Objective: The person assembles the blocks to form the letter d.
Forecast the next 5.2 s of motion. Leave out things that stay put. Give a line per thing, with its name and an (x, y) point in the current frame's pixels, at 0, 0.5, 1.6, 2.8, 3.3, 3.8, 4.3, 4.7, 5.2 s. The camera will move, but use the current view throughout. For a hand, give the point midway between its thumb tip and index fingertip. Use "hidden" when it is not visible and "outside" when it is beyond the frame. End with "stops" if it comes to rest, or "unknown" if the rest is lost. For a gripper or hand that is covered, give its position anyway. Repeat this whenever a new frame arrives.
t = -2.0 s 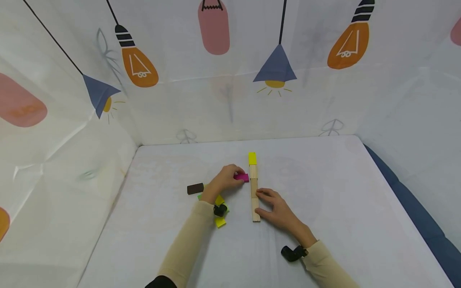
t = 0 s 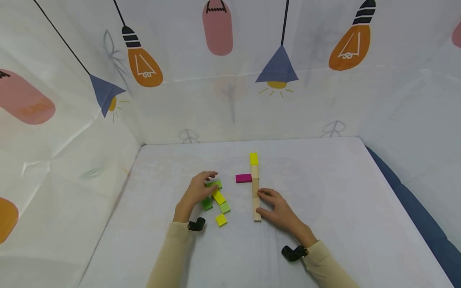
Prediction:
green rectangular block: (214, 185) (214, 185) (218, 177) (229, 181) stops
left hand: (218, 181) (215, 185) (220, 179) (230, 184) (230, 183) (230, 182) (223, 182) (220, 189) (219, 200)

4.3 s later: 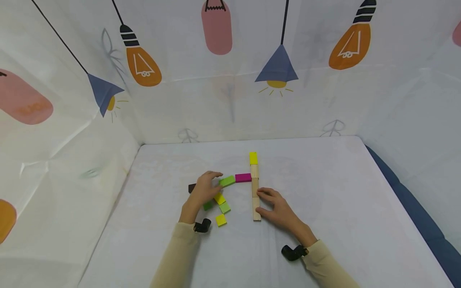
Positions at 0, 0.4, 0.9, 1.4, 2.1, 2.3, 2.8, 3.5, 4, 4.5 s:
yellow rectangular block: (220, 198) (220, 198) (218, 197) (216, 203) (212, 189) (213, 188) (215, 189) (216, 190) stops
left hand: (223, 182) (219, 189) (219, 200) (219, 208) (215, 190) (214, 190) (216, 191) stops

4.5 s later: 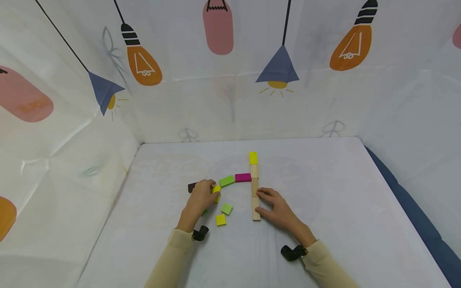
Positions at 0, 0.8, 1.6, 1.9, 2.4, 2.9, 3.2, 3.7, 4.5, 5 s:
dark brown rectangular block: (192, 187) (192, 187) (192, 187) (192, 187) (192, 187) (192, 187) (196, 187) (198, 186) (211, 195) (225, 213)
green rectangular block: (205, 212) hidden (197, 204) (193, 200) (190, 201) stops
small light green square block: (227, 209) (227, 209) (215, 221) (202, 221) (193, 218) (193, 218) (193, 218) (193, 218) (193, 218) hidden
left hand: (218, 191) (224, 199) (221, 227) (208, 226) (196, 210) (196, 190) (198, 187) (200, 187) (215, 198) (229, 216)

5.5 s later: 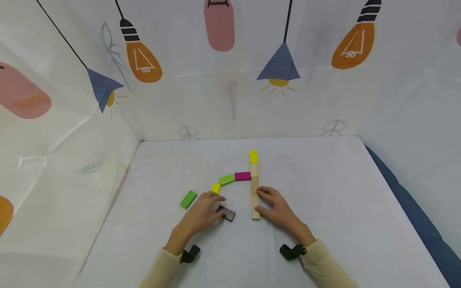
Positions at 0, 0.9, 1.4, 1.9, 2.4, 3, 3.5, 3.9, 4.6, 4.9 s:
dark brown rectangular block: (226, 213) (223, 211) (220, 210) (220, 209) (220, 209) (219, 209) stops
left hand: (225, 211) (216, 210) (211, 207) (213, 209) (212, 209) (212, 209) (211, 207) (210, 206) (196, 197) (189, 196)

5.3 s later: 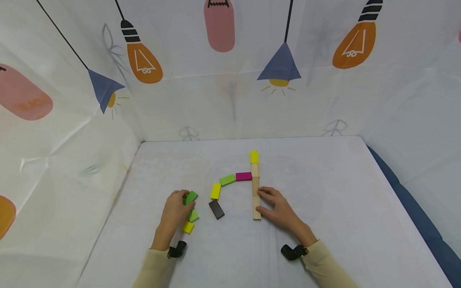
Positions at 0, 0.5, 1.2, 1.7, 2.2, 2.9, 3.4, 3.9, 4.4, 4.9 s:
green rectangular block: (190, 198) (202, 196) (234, 215) (233, 217) (231, 219) (228, 216) stops
left hand: (190, 201) (203, 198) (237, 218) (237, 222) (234, 223) (230, 220) (212, 202) (219, 205) (212, 201) (209, 206)

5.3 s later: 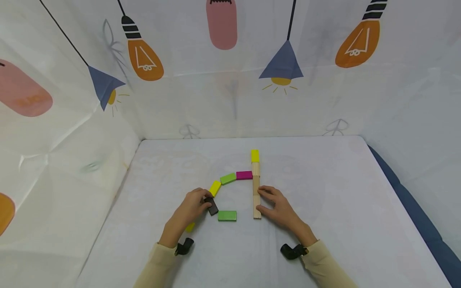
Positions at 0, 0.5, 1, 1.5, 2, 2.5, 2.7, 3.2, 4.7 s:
small light green square block: (192, 213) (192, 213) (192, 213) (192, 213) (192, 213) (192, 213) (193, 213) (192, 213) (239, 216)
left hand: (211, 204) (217, 208) (228, 221) (227, 220) (211, 212) (198, 214) (196, 215) (195, 215) (243, 220)

